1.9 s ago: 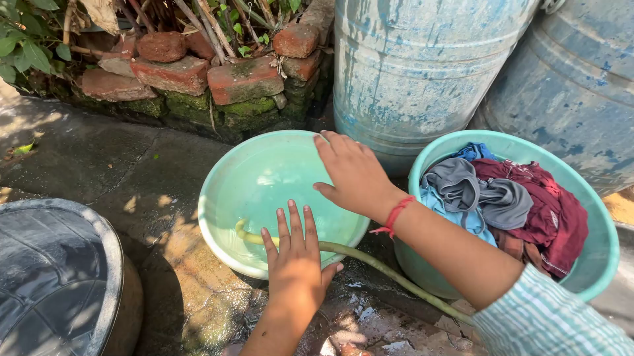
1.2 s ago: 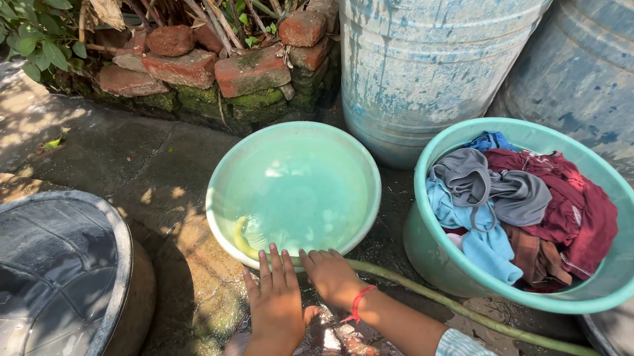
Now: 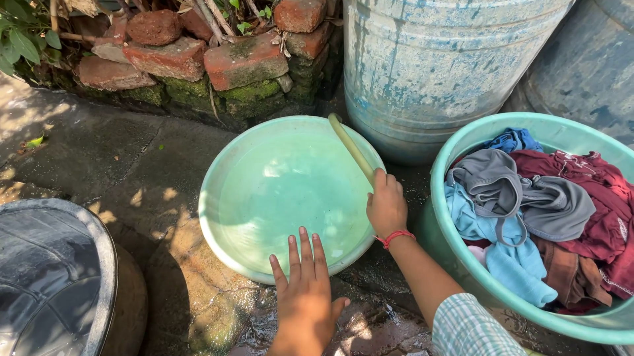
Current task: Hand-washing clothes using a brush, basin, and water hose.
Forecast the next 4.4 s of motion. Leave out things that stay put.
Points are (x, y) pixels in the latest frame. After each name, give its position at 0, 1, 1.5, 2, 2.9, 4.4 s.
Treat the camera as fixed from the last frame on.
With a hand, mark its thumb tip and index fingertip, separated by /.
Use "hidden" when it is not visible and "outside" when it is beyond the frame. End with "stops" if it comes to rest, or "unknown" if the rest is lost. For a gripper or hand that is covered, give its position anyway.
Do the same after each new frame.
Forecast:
green water hose: (369, 173) outside stops
grey garment with straps: (517, 196) (517, 196) (476, 180) (386, 284) outside hidden
left hand: (347, 303)/(312, 234) (538, 292)/(525, 176) (467, 332)/(440, 220) (378, 298)/(377, 264) outside (527, 345)/(512, 226)
right hand: (370, 198)/(378, 175) (536, 181)/(539, 143) (490, 174)/(484, 167) (490, 217)/(440, 218) outside outside

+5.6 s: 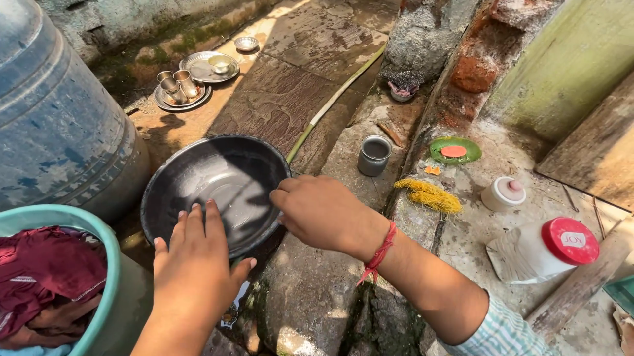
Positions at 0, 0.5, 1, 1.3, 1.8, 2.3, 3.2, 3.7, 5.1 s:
small steel pot: (373, 155) (373, 155) (367, 161) (364, 161) (361, 167) (585, 278) outside (580, 178) hidden
left hand: (250, 265)/(208, 197) (277, 274)/(260, 204) (272, 276)/(256, 208) (265, 266)/(260, 195) (349, 194)/(352, 126) (613, 273)/(597, 266) outside (604, 240)/(625, 199) unknown
right hand: (286, 223)/(286, 210) (352, 178)/(358, 161) (353, 193)/(358, 184) (351, 189)/(356, 183) (377, 199)/(374, 170) outside/(612, 288) outside outside unknown

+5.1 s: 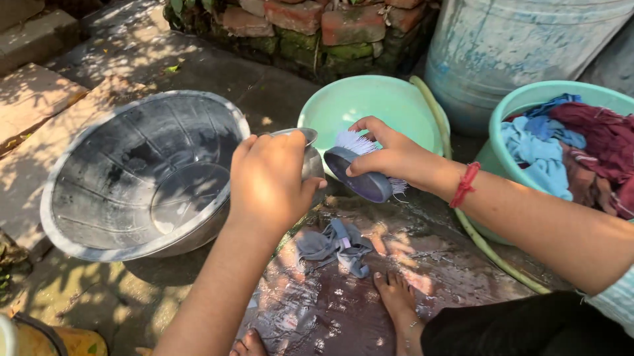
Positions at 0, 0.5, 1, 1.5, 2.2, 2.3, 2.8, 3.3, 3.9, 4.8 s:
grey garment with straps: (334, 245) (334, 245) (334, 245) (334, 245) (339, 246) (339, 247) (345, 226) (342, 219) (343, 249) (340, 250)
small steel pot: (302, 158) (293, 224) (278, 255) (280, 245) (333, 153) (335, 153) (376, 153) (361, 172) (330, 154) (410, 207)
scrub brush with purple and white bristles: (363, 170) (355, 217) (372, 221) (386, 228) stops
left hand: (320, 185)/(304, 141) (298, 240)/(296, 218) (285, 271)/(285, 257) (283, 265)/(285, 245) (331, 263)/(324, 248) (333, 260)/(326, 251) (330, 213)/(338, 206) (332, 214)/(323, 202) (328, 292)/(322, 278) (331, 293)/(328, 278)
right hand: (353, 167)/(349, 133) (350, 239)/(357, 205) (373, 247)/(370, 209) (336, 230)/(322, 209) (338, 168)/(345, 160) (342, 167)/(348, 158) (379, 166)/(380, 159) (363, 185)/(359, 172) (341, 169)/(339, 164) (403, 214)/(417, 215)

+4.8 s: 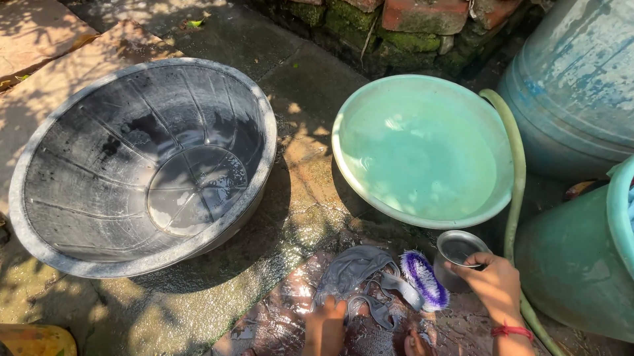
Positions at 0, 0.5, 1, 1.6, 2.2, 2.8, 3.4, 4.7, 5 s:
grey garment with straps: (359, 280) (364, 284) (361, 287) (366, 280) (366, 291) (363, 283) (362, 284) (350, 286) (364, 268)
small steel pot: (461, 259) (472, 268) stops
scrub brush with purple and white bristles: (424, 279) (424, 279) (412, 268) (324, 316) (313, 315) (310, 316) (327, 298) (375, 245) (318, 294)
left hand: (340, 329)/(339, 310) (336, 333)/(329, 304) (333, 327)/(330, 311) (325, 344)/(321, 336) outside/(316, 348) outside/(314, 349) outside/(320, 339) (322, 333)/(319, 311) (323, 335)/(318, 324)
right hand: (450, 265)/(466, 269) (462, 284)/(474, 272) (399, 288)/(420, 250) (334, 307)/(332, 293) (309, 343)/(291, 308) (307, 335)/(297, 303) (328, 320)/(309, 291) (360, 264)/(357, 232) (313, 313)/(304, 286)

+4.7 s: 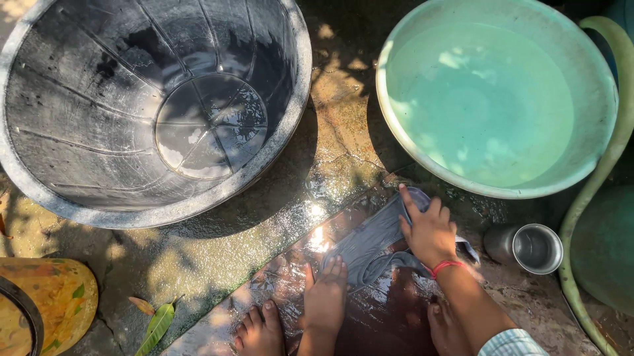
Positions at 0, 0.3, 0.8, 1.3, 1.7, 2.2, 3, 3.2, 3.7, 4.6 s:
grey garment with straps: (378, 242) (395, 225) (395, 222) (397, 224) (378, 238) (376, 240) (402, 221) (401, 224) (399, 226) (403, 231)
scrub brush with purple and white bristles: (417, 205) (347, 251) (347, 247) (363, 236) (428, 198) (412, 201) (361, 232) (360, 235) (342, 256) hidden
left hand: (344, 286)/(343, 264) (345, 287)/(339, 275) (345, 292)/(337, 277) (347, 290)/(341, 259) (347, 290)/(344, 263) (345, 288)/(342, 263) (345, 289)/(342, 268) (346, 288)/(345, 265) (340, 290)/(338, 284) (352, 254)/(350, 243)
right hand: (394, 223)/(395, 188) (340, 269)/(331, 241) (343, 263)/(335, 232) (350, 256)/(342, 223) (405, 213)/(407, 178) (392, 223)/(385, 189) (360, 250)/(352, 216) (356, 260)/(338, 229) (346, 275)/(331, 247) (381, 313)/(366, 294)

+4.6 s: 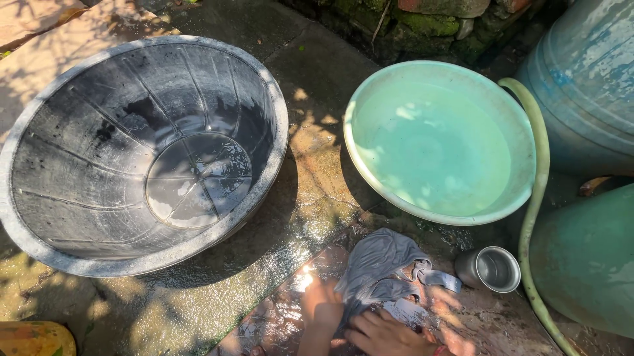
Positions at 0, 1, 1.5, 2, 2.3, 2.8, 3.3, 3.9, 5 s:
grey garment with straps: (381, 267) (357, 284) (302, 274) (355, 292) (350, 281) (340, 292) (368, 290) (340, 292) (437, 169)
left hand: (336, 294)/(334, 283) (371, 323)/(344, 260) (282, 260)/(279, 249) (358, 271)/(350, 269) (321, 274)/(336, 270) (321, 269)/(334, 266) (381, 279)/(369, 274) (305, 267)/(327, 270) (372, 250)/(372, 229)
right hand: (367, 351)/(351, 333) (357, 270)/(365, 247) (344, 304)/(333, 283) (362, 247)/(364, 262) (344, 282)/(351, 282) (345, 276)/(351, 284) (368, 245)/(357, 272) (343, 282)/(351, 286) (520, 173)/(463, 187)

